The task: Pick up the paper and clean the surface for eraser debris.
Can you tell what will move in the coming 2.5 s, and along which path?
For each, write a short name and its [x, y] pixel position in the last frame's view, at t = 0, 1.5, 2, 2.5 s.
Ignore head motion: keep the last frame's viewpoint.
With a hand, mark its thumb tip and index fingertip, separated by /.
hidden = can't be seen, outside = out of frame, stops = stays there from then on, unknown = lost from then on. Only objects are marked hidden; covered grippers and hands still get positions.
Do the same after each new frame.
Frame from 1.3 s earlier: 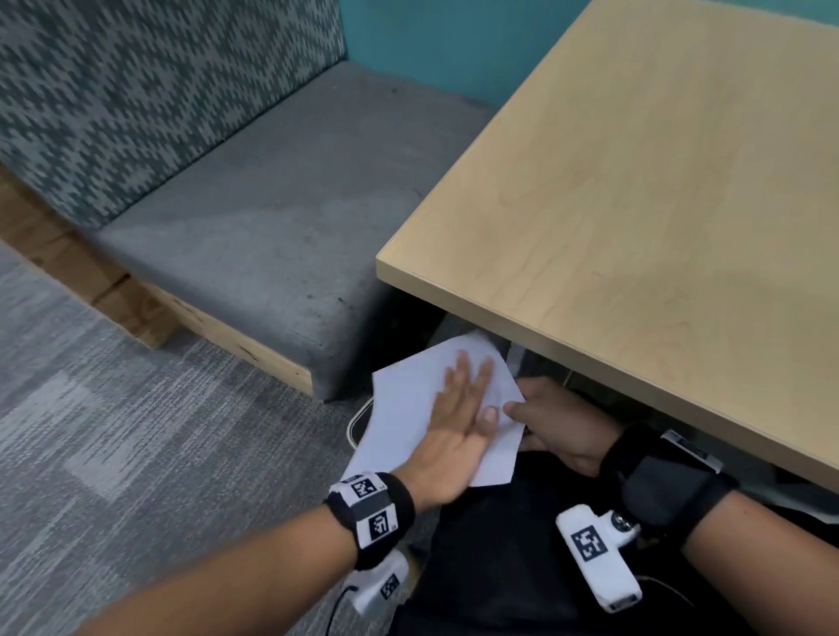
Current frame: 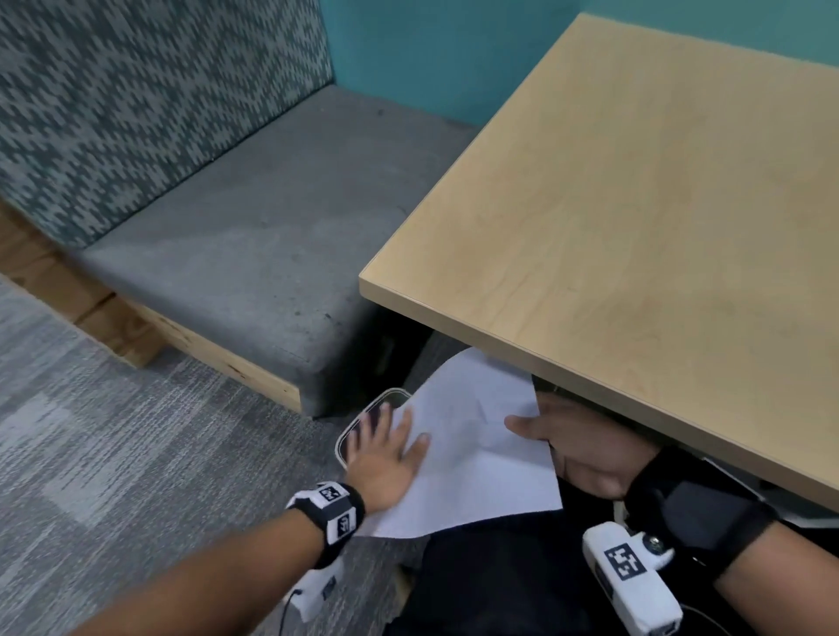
white sheet of paper: [461, 449] [256, 492] [538, 305] outside
left hand: [428, 432]/[408, 402] [172, 512]/[182, 465] [397, 339]/[357, 150] [726, 304]/[741, 250]
right hand: [505, 424]/[482, 407] [330, 430]/[331, 420] [690, 290]/[659, 289] outside

